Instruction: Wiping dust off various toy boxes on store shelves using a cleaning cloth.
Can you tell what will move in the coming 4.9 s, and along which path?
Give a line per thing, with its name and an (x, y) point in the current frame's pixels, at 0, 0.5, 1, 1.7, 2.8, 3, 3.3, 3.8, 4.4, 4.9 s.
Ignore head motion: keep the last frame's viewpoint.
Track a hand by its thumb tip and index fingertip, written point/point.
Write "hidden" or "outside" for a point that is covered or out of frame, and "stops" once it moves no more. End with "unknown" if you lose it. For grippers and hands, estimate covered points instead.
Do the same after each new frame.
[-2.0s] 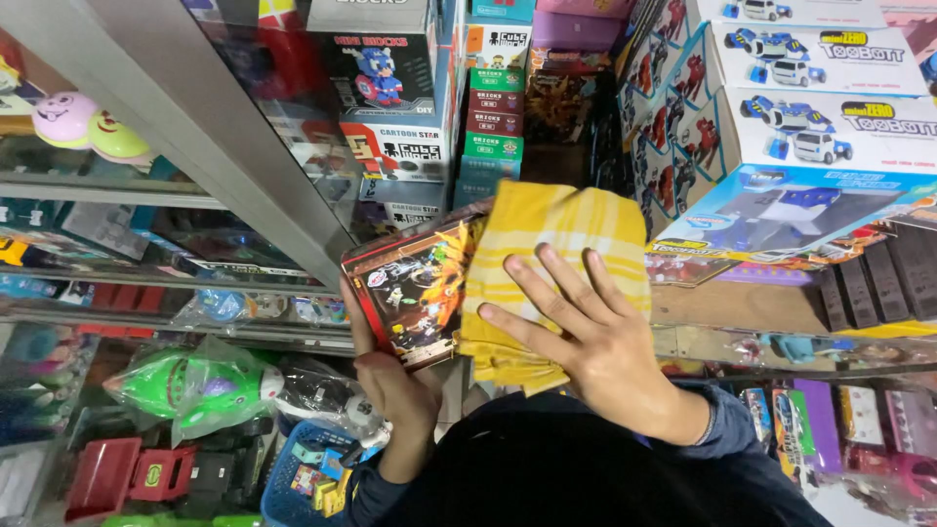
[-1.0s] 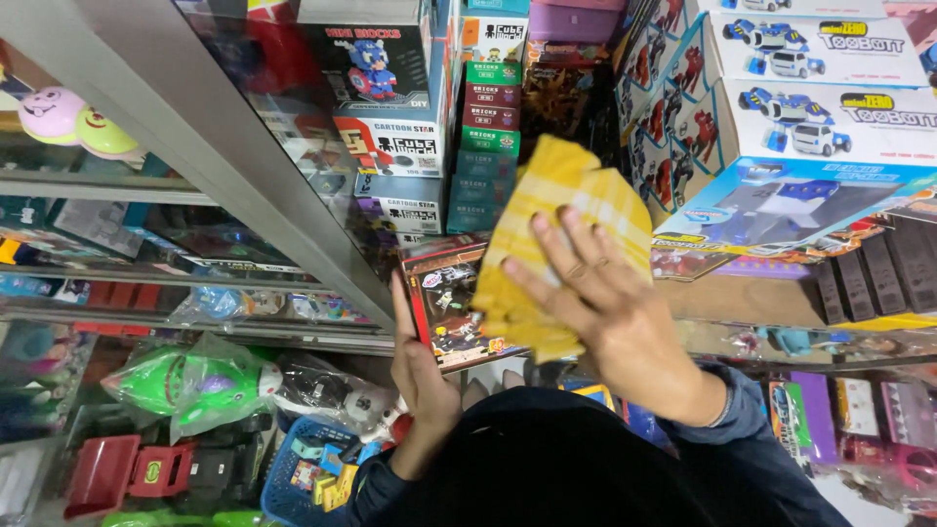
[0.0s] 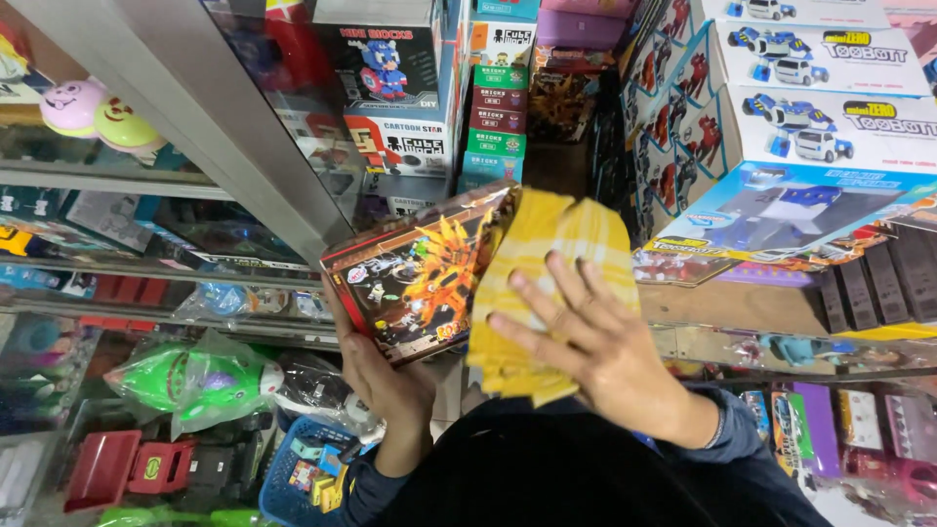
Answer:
yellow checked cloth: (553, 293) (580, 270) (541, 275) (573, 276) (546, 321) (542, 297) (550, 301) (552, 310) (589, 250) (555, 281)
black Roboman box with orange fox picture: (422, 275) (463, 299) (445, 289) (422, 276) (495, 288) (453, 307) (449, 337) (449, 346) (400, 279) (456, 331)
left hand: (348, 338)/(328, 275) (388, 334)/(380, 271) (418, 354)/(411, 275) (332, 337)/(312, 285) (540, 395)/(459, 255) (486, 403)/(412, 284) (430, 404)/(407, 291) (429, 409)/(415, 300) (356, 381)/(362, 295) (427, 388)/(430, 281)
right hand: (563, 347)/(497, 315) (581, 327)/(520, 290) (521, 343)/(450, 305) (586, 319)/(561, 261) (542, 366)/(527, 311) (522, 377)/(512, 317) (537, 378)/(521, 318) (548, 386)/(527, 324) (595, 279)/(593, 247) (572, 333)/(524, 297)

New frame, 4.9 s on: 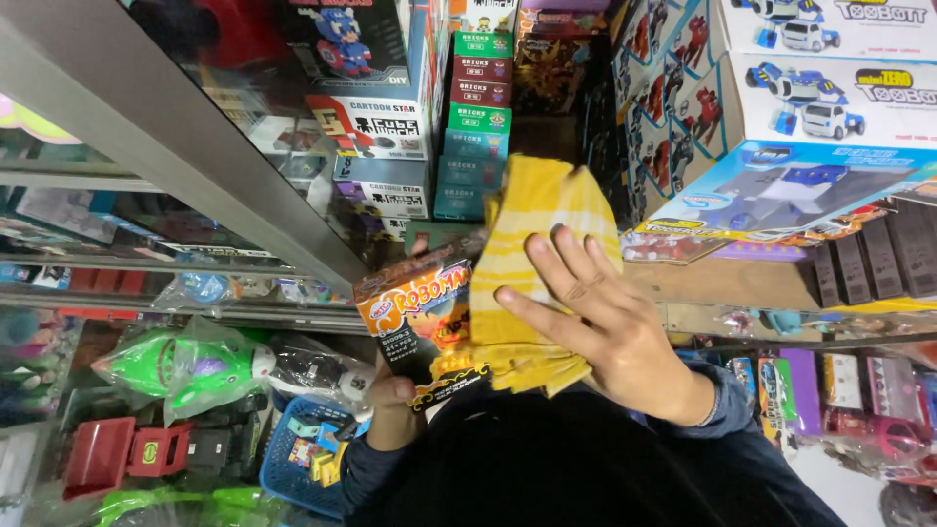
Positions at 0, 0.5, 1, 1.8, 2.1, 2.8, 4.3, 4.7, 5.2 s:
yellow checked cloth: (542, 271) (514, 284) (525, 256) (499, 296) (505, 282) (557, 308) (484, 289) (543, 287) (545, 290)
black Roboman box with orange fox picture: (439, 322) (400, 326) (431, 319) hidden hidden (446, 298) hidden (419, 297) (422, 292)
left hand: (409, 385)/(411, 270) (402, 391)/(430, 292) (407, 365)/(433, 294) (395, 330)/(434, 281) (393, 322)/(425, 277) (356, 317)/(354, 232) (375, 289)/(381, 252) (330, 301)/(332, 238) (326, 303)/(325, 245)
right hand: (560, 324)/(508, 290) (537, 328)/(451, 322) (518, 340)/(480, 274) (499, 368)/(409, 354) (514, 346)/(419, 328) (553, 395)/(538, 345) (474, 369)/(396, 352) (553, 345)/(469, 327) (563, 340)/(488, 323)

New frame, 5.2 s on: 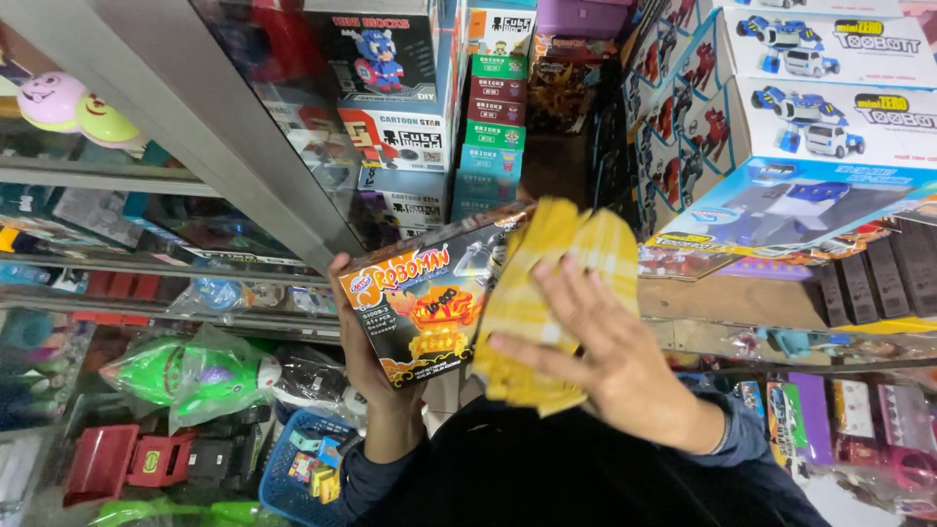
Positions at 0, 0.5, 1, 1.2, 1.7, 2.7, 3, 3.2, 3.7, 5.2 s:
yellow checked cloth: (556, 300) (541, 281) (536, 302) (567, 288) (537, 283) (532, 314) (518, 314) (500, 308) (512, 333) (624, 320)
black Roboman box with orange fox picture: (435, 300) (427, 301) (408, 309) (425, 302) (418, 314) (434, 290) (406, 290) (418, 288) (443, 284) (513, 327)
left hand: (343, 309)/(343, 253) (406, 308)/(414, 249) (380, 307)/(386, 248) (338, 304)/(339, 249) (359, 316)/(365, 262) (353, 306)/(352, 250) (389, 310)/(396, 254) (398, 292)/(409, 262) (357, 311)/(359, 259) (480, 329)/(428, 278)
right hand: (573, 350)/(500, 331) (540, 342)/(460, 310) (526, 364)/(444, 343) (571, 348)/(494, 319) (548, 346)/(465, 310) (545, 354)/(476, 340) (522, 359)/(443, 333) (498, 382)/(416, 359) (519, 386)/(442, 385) (629, 292)/(632, 258)

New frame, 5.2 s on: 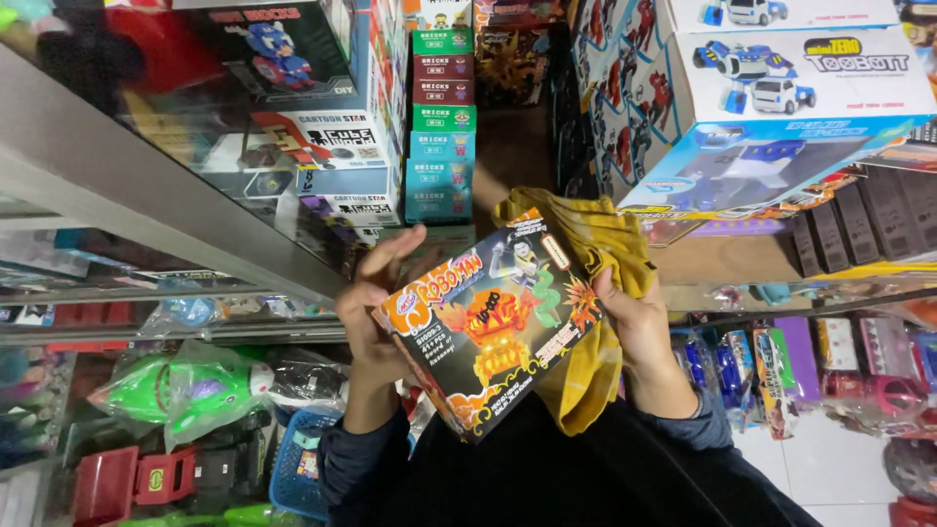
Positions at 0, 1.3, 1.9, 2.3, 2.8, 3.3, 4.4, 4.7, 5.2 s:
yellow checked cloth: (600, 300) (635, 312) (632, 295) (636, 292) (635, 294) (638, 300) (914, 345) outside outside
black Roboman box with orange fox picture: (486, 322) (555, 110) (549, 87) (543, 64) (543, 56) (560, 29) stops
left hand: (448, 332)/(386, 287) (515, 136)/(505, 78) (491, 107)/(504, 53) (483, 79)/(505, 23) (483, 66)/(497, 13) (502, 64)/outside (926, 324)/(883, 216) outside outside/(926, 81)
right hand: (602, 271)/(602, 235) (639, 302)/(624, 263) (630, 286)/(612, 249) (634, 285)/(615, 249) (630, 285)/(614, 247) (636, 288)/(623, 257) outside outside outside

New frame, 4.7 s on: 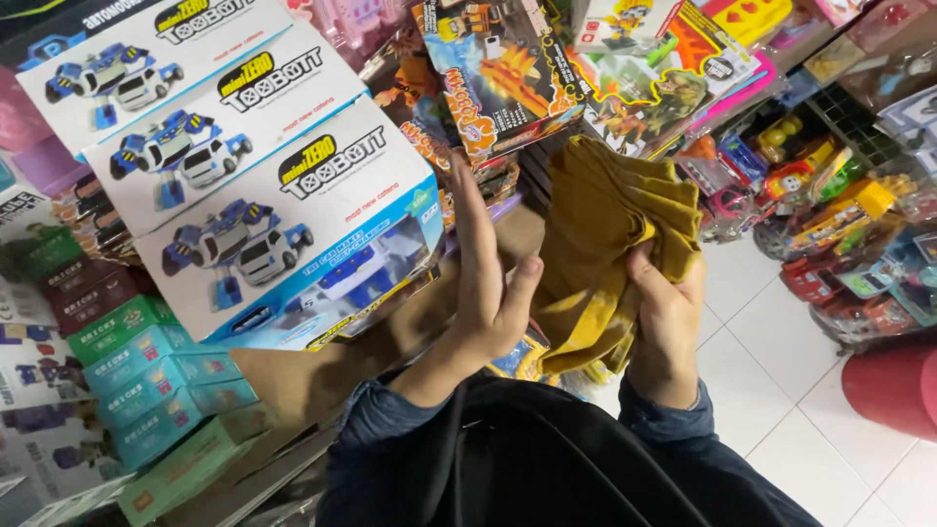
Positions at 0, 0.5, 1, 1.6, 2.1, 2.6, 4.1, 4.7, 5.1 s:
yellow checked cloth: (615, 249) (578, 217) (555, 202) (548, 209) (582, 262) (605, 282) (595, 340) (570, 362) (505, 421)
Roboman box with blond ninja picture: (501, 70) (501, 70) (467, 41) (472, 50) (523, 77) (547, 105) (444, 312) (399, 371) (372, 441)
left hand: (536, 259)/(467, 171) (492, 180)/(431, 118) (476, 158)/(432, 96) (485, 176)/(431, 105) (514, 216)/(458, 158) (498, 214)/(484, 166) (328, 444)/(308, 377) (284, 486)/(197, 416) (299, 500)/(195, 458)
right hand: (634, 251)/(648, 200) (583, 190)/(594, 94) (559, 178)/(573, 71) (544, 199)/(551, 103) (593, 256)/(607, 167) (626, 269)/(623, 226) (604, 309)/(604, 244) (588, 350)/(578, 320) (520, 432)/(471, 390)

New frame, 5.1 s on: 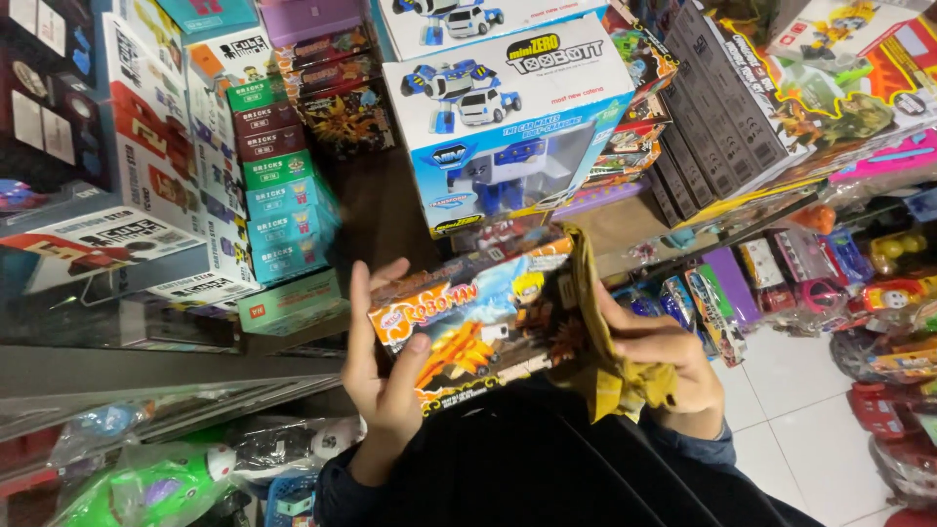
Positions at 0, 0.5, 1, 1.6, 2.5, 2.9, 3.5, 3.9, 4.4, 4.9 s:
yellow checked cloth: (612, 344) (582, 351) (483, 366) (433, 352) (420, 287) (448, 308) (460, 300) (478, 259) (463, 267) (444, 299)
Roboman box with blond ninja picture: (476, 325) (434, 368) (339, 385) (294, 386) (309, 356) (297, 349) (304, 342) (330, 335) (311, 345) (295, 333)
left hand: (418, 335)/(354, 266) (376, 389)/(308, 321) (295, 416)/(209, 364) (241, 425)/(137, 378) (226, 379)/(179, 344) (221, 372)/(183, 341) (224, 372)/(181, 345) (250, 360)/(211, 342) (223, 372)/(182, 351) (213, 370)/(173, 355)
right hand: (623, 359)/(589, 306) (555, 368)/(557, 291) (494, 380)/(454, 338) (452, 379)/(406, 344) (429, 336)/(396, 309) (464, 335)/(453, 294) (487, 338)/(482, 299) (487, 318)/(474, 298) (479, 321)/(463, 297) (469, 329)/(449, 292)

